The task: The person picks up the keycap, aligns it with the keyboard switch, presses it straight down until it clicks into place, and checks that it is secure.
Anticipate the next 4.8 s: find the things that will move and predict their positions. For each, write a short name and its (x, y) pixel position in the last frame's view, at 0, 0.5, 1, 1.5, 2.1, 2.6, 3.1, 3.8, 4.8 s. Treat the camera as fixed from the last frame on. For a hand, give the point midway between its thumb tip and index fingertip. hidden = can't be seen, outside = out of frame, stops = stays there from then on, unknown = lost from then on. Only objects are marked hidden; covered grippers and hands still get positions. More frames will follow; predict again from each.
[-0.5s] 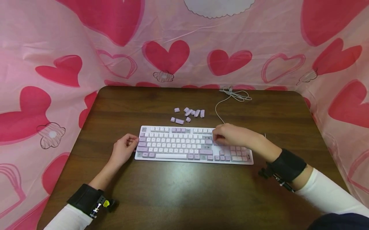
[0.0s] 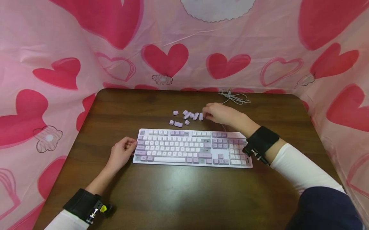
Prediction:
long purple keycap: (196, 116) (196, 116) (196, 115) (205, 116) (231, 130) (244, 141) (247, 148) (246, 149) hidden
right hand: (206, 119) (195, 117) (196, 117) (204, 118) (230, 132) (244, 142) (248, 149) (246, 152) (245, 153)

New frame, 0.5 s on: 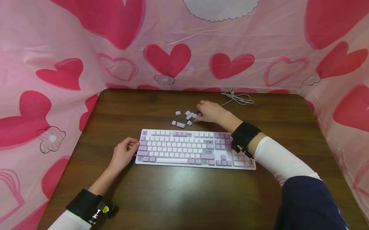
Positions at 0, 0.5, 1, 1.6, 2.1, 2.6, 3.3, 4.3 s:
long purple keycap: (198, 116) (198, 116) (207, 117) (234, 131) (248, 142) (251, 150) (250, 151) hidden
right hand: (198, 118) (199, 118) (207, 119) (233, 133) (248, 144) (251, 151) (250, 154) (248, 155)

